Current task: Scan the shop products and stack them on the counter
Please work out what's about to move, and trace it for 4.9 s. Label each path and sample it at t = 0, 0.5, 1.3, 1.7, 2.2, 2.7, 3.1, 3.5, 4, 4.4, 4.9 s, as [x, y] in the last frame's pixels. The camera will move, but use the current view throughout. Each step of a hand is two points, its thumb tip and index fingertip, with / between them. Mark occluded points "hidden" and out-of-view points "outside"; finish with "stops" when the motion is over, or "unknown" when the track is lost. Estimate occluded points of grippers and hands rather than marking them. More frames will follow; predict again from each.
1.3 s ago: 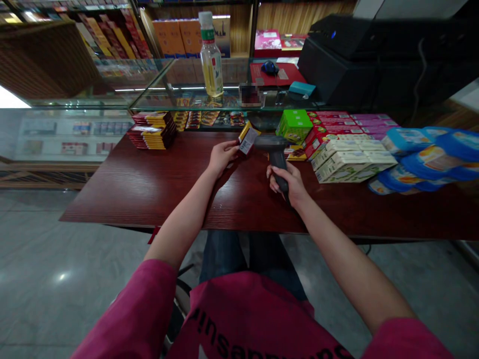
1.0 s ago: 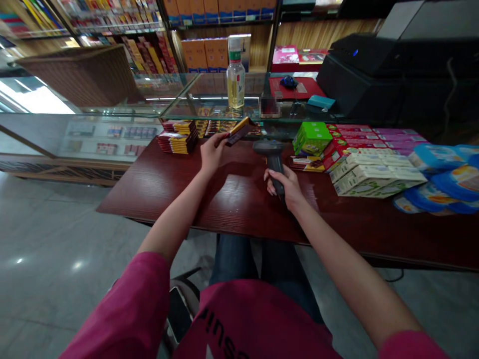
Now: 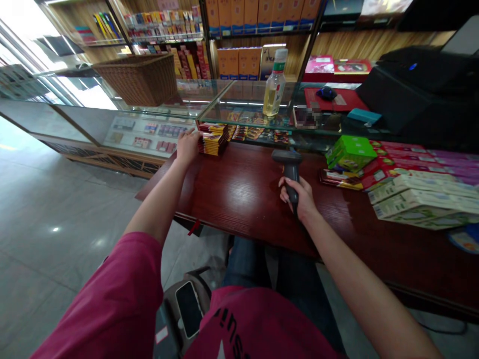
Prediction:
black handheld barcode scanner: [290, 172] [371, 188] [330, 180] [333, 181] [320, 176] [291, 171] [293, 169] [348, 179] [365, 186] [311, 173] [299, 175]
maroon and yellow snack packet: [338, 177] [338, 177] [295, 158] [293, 158] [262, 155] [206, 137] [209, 130] stops
maroon and yellow snack packet: hidden hidden [342, 181] [342, 181] [342, 181] [342, 181] [342, 181] [342, 181] [337, 176] [276, 154] [271, 154]
left hand: [199, 143]/[207, 136] [310, 177]/[320, 171] [285, 161]/[286, 159] [284, 162]/[286, 160] [248, 160]/[251, 154] [196, 144]/[201, 139] [200, 140]/[202, 134] [266, 157]/[268, 144] [317, 179]/[322, 173] [268, 155]/[270, 158] [262, 154]/[265, 155]
right hand: [285, 179]/[288, 182] [356, 192]/[360, 195] [324, 189]/[324, 190] [327, 189]/[325, 190] [315, 184]/[314, 186] [287, 177]/[287, 181] [290, 176]/[292, 180] [336, 185]/[340, 187] [353, 195]/[356, 195] [305, 184]/[306, 184] [291, 183]/[292, 179]

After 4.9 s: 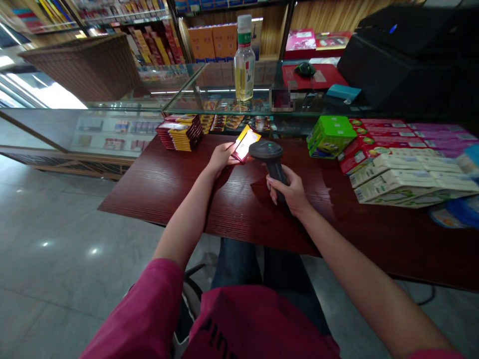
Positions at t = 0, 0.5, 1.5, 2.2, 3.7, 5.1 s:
black handheld barcode scanner: [273, 166] [280, 162] [346, 163] [375, 171] [301, 168] [299, 168]
maroon and yellow snack packet: [245, 144] [187, 120] [172, 124] stops
small bright green box: [333, 140] [333, 140] [333, 140] [328, 144] [255, 141] [183, 153]
left hand: [238, 144]/[242, 145] [183, 128]/[188, 119] [244, 152]/[254, 136] [318, 153]/[313, 144] [252, 142]/[252, 141] [201, 161]/[159, 149]
right hand: [264, 176]/[267, 171] [271, 173]/[275, 175] [323, 176]/[335, 171] [350, 185]/[357, 176] [293, 177]/[295, 178] [290, 179]/[291, 176]

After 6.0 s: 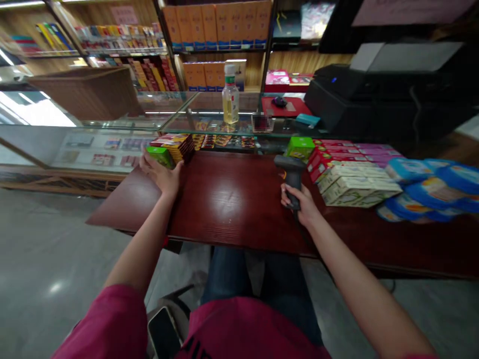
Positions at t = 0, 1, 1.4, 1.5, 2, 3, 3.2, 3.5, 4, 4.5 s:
black handheld barcode scanner: [293, 177] [327, 184] [271, 175] [269, 176] [269, 177] [268, 180] [269, 180] [267, 179] [277, 177] [316, 183]
small bright green box: [301, 149] [280, 152] [231, 156] [231, 155] [233, 157] [178, 172] [178, 170] [156, 166] [156, 160] [157, 161]
left hand: [186, 161]/[150, 148] [276, 154]/[274, 154] [226, 152]/[227, 158] [225, 151]/[227, 158] [227, 153]/[228, 158] [191, 180]/[156, 163] [191, 176]/[161, 165] [168, 172]/[145, 165] [168, 168]/[139, 160] [274, 160]/[269, 149]
right hand: [285, 187]/[287, 185] [323, 189]/[316, 188] [270, 180]/[268, 183] [266, 180]/[265, 183] [266, 182]/[265, 185] [262, 187]/[262, 186] [262, 187]/[263, 186] [262, 187]/[263, 188] [271, 185]/[270, 183] [308, 190]/[309, 190]

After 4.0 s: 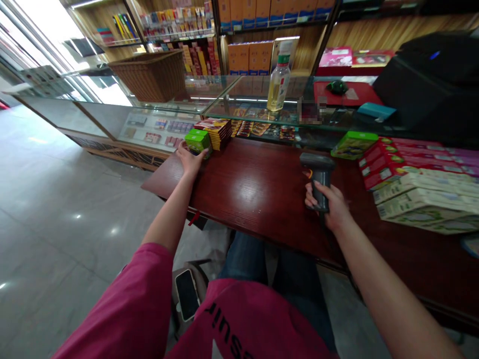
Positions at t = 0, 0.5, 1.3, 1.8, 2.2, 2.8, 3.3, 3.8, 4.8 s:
black handheld barcode scanner: [321, 176] [374, 190] [369, 188] [307, 174] [317, 174] [317, 173] [307, 176] stops
small bright green box: [354, 146] [354, 146] [285, 152] [258, 141] [256, 144] [274, 150] [259, 146] [258, 147] [192, 148]
left hand: [205, 152]/[182, 141] [316, 156]/[314, 143] [279, 147]/[280, 152] [254, 144]/[257, 145] [257, 151]/[250, 144] [277, 162]/[275, 145] [266, 139]/[256, 144] [266, 142]/[255, 143] [205, 154]/[184, 144]
right hand: [313, 183]/[311, 181] [361, 196]/[360, 196] [358, 194]/[354, 196] [301, 180]/[301, 181] [309, 180]/[308, 180] [309, 179]/[309, 180] [307, 178]/[300, 182] [311, 177]/[303, 182] [306, 178]/[298, 179]

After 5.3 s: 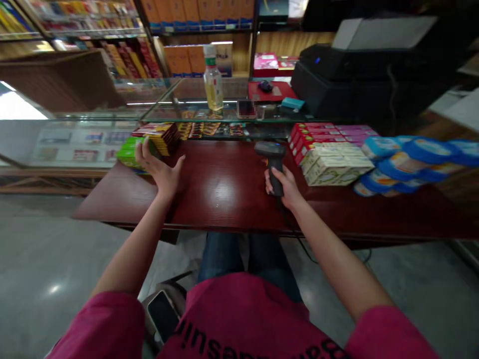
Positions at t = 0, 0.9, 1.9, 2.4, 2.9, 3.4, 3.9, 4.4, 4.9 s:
black handheld barcode scanner: [275, 163] [384, 165] [257, 157] [260, 158] [254, 162] stops
small cream and green carton: [322, 172] [303, 171] [214, 144] [223, 148] [217, 142] [213, 143] [201, 142] stops
left hand: [189, 157]/[150, 139] [303, 177]/[303, 159] [220, 144]/[207, 132] [224, 152]/[219, 144] [216, 139]/[212, 144] [217, 143]/[209, 138] [202, 144]/[196, 138] [197, 144]/[194, 137] [209, 149]/[193, 140]
right hand: [271, 168]/[270, 167] [360, 175]/[359, 176] [251, 162]/[251, 161] [261, 152]/[249, 159] [254, 161]/[249, 166] stops

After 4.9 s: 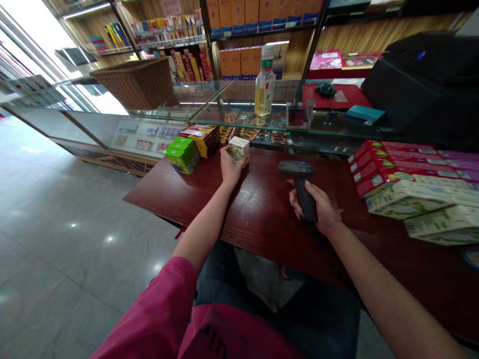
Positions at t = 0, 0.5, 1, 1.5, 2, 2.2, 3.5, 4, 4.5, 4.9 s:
black handheld barcode scanner: [302, 184] [302, 184] [303, 181] [365, 194] outside [415, 219] [305, 177] [292, 182] [297, 181] [303, 178]
small cream and green carton: [239, 151] [226, 137] stops
small cream and green carton: [393, 200] [393, 200] [393, 200] [393, 200] [382, 196] [310, 177] [260, 164] [255, 154] [257, 158] [250, 157]
left hand: [246, 156]/[231, 146] [233, 143]/[220, 134] [232, 138]/[217, 135] [302, 169]/[295, 148] [382, 197]/[378, 179] [306, 179]/[306, 160] [261, 172]/[260, 159] [255, 152]/[253, 151] [257, 160]/[254, 146] [244, 155]/[242, 147]
right hand: [303, 181]/[291, 184] [303, 180]/[292, 184] [306, 177]/[293, 181] [377, 197]/[345, 186] outside/[448, 252] [425, 227]/[389, 217] [309, 170]/[294, 176] [296, 182]/[282, 185] [301, 179]/[288, 182] [305, 174]/[292, 178]

